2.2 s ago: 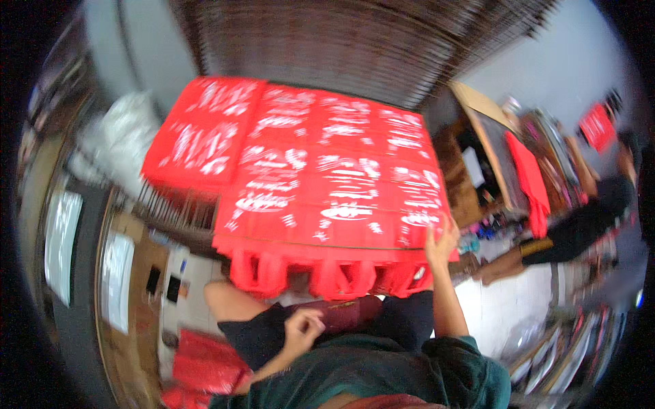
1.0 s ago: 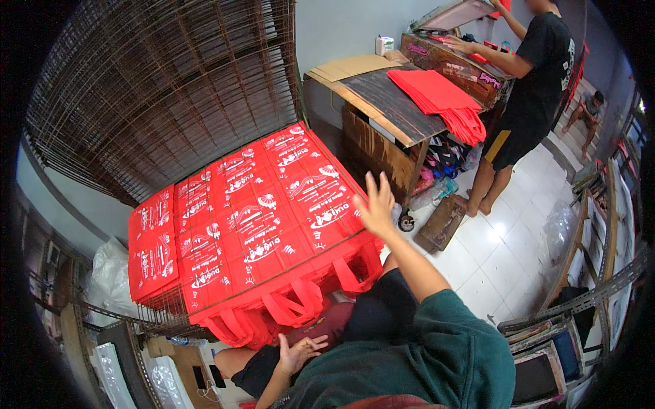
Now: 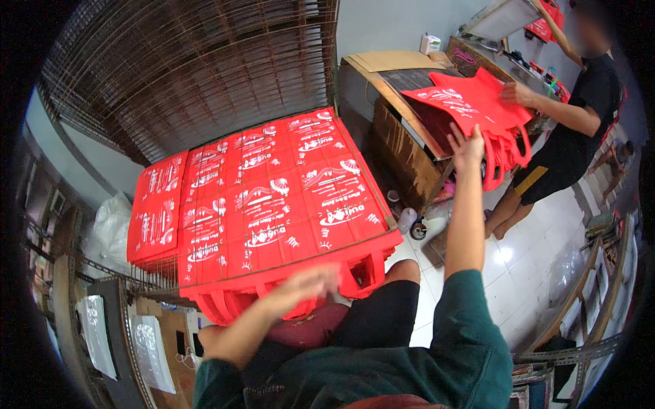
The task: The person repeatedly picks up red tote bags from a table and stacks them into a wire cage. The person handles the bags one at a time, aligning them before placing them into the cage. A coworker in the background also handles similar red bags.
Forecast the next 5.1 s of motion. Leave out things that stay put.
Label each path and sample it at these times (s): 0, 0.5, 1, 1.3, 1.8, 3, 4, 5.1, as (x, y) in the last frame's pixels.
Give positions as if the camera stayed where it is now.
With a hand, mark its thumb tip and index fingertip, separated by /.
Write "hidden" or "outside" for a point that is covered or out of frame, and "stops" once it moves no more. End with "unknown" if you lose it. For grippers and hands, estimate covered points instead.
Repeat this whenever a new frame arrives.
red printed tote bag: (466, 102) (301, 127) (181, 235) (165, 206) (176, 162) (201, 173) (204, 165) (204, 165)
left hand: (323, 280)/(338, 267) (285, 110)/(301, 110) (119, 254)/(134, 237) (106, 212)/(126, 208) (162, 180)/(163, 172) (179, 218)/(157, 213) (309, 340)/(317, 328) (285, 337)/(295, 329)
right hand: (477, 125)/(467, 120) (322, 169)/(316, 147) (270, 215)/(259, 195) (193, 168)/(190, 151) (214, 155)/(210, 147) (236, 180)/(240, 170) (279, 189)/(280, 174) (369, 196)/(380, 186)

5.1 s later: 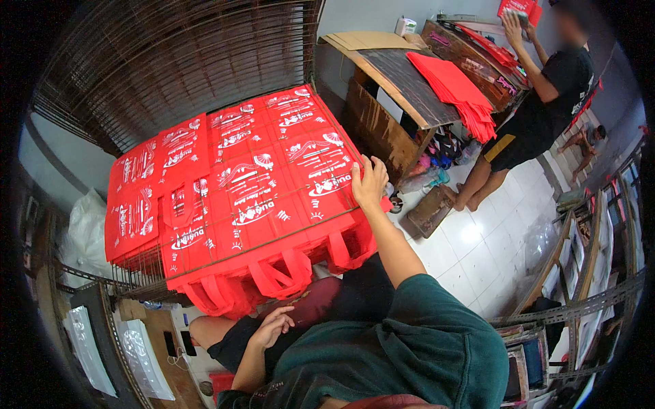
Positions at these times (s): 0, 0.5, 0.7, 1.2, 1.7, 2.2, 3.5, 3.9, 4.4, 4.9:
red printed tote bag: hidden hidden (467, 58) (440, 78) (393, 121) (175, 161) (184, 225) stops
left hand: (284, 317)/(291, 308) (281, 321)/(289, 313) (284, 326)/(290, 316) (330, 276)/(330, 255) (376, 96)/(380, 101) (128, 207)/(131, 194) (169, 273)/(164, 268) (167, 272)/(162, 266) (168, 272)/(163, 268) (165, 279)/(150, 274)
right hand: (356, 166)/(366, 157) (427, 120)/(420, 119) (476, 99)/(453, 102) (448, 96)/(443, 94) (383, 141)/(371, 129) (255, 207)/(253, 192) (236, 251)/(235, 232) (236, 249)/(235, 230) (236, 250)/(236, 234) (246, 249)/(242, 234)

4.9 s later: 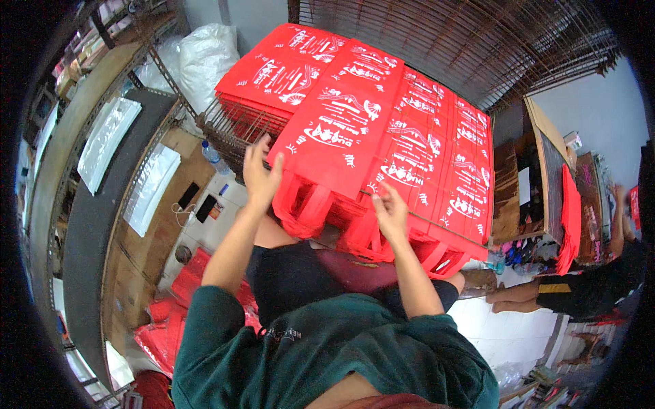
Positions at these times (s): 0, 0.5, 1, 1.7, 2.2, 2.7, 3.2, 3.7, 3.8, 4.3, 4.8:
red printed tote bag: hidden hidden hidden hidden (604, 211) (569, 202) (563, 198) (518, 90) (514, 81) (495, 63) (516, 70)
left hand: (280, 156)/(269, 139) (366, 289)/(363, 286) (361, 290)/(353, 290) (359, 287)/(348, 285) (359, 287)/(349, 284) (400, 293)/(395, 288) (555, 173)/(552, 183) (543, 90)/(541, 103) (533, 78)/(530, 90) (515, 41)/(519, 53) (514, 31)/(520, 37)
right hand: (376, 196)/(381, 182) (437, 292)/(441, 293) (437, 292)/(437, 299) (439, 288)/(438, 292) (580, 249)/(566, 239) (563, 223)/(565, 219) (565, 208)/(562, 198) (561, 254)/(585, 242) (557, 218)/(579, 198) (522, 200)/(541, 174) (561, 215)/(540, 186)

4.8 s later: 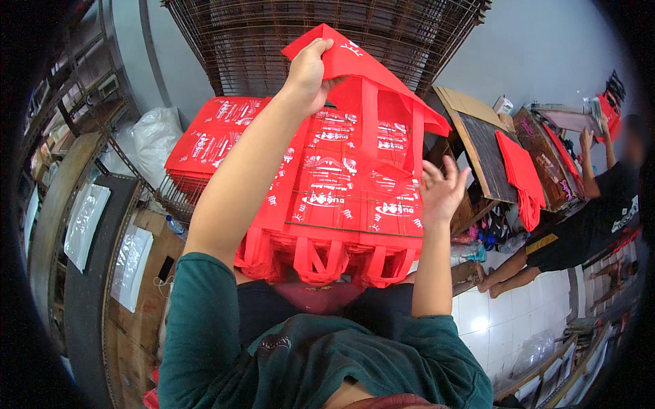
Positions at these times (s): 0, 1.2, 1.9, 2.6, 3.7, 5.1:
red printed tote bag: (358, 70) (341, 107) (332, 123) stops
left hand: (328, 42)/(340, 43) (306, 111)/(311, 108) (322, 153)/(321, 140) (320, 169)/(313, 159) (339, 283)/(341, 268) (470, 196)/(464, 200)
right hand: (470, 169)/(443, 156) (370, 75)/(364, 67) (366, 150)/(367, 139) (365, 150)/(365, 141) (463, 212)/(469, 206) (496, 213)/(490, 205)

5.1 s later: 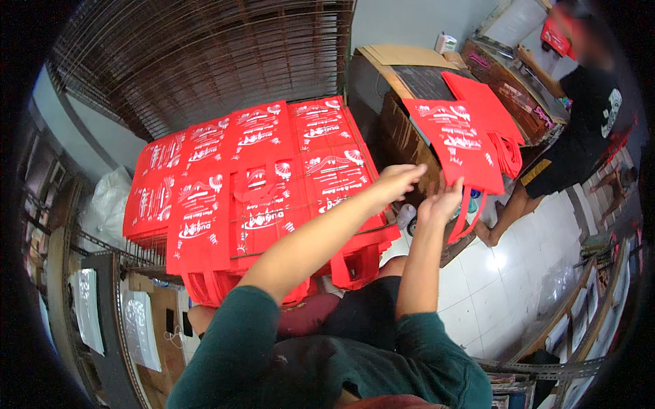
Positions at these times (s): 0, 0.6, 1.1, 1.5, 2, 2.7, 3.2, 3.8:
red printed tote bag: (455, 138) (368, 159) (264, 199) (263, 201) (261, 199) (261, 205) stops
left hand: (423, 168)/(420, 172) (326, 140)/(326, 125) (233, 237)/(228, 228) (235, 243)/(229, 235) (235, 244)/(230, 238) (230, 251)/(222, 242) (313, 328)/(311, 329) (318, 327)/(308, 332)
right hand: (464, 178)/(454, 168) (412, 228)/(390, 216) (321, 238)/(321, 224) (320, 239)/(327, 220) (319, 243)/(326, 223) (322, 247)/(333, 227) (376, 313)/(379, 297) (379, 313)/(379, 301)

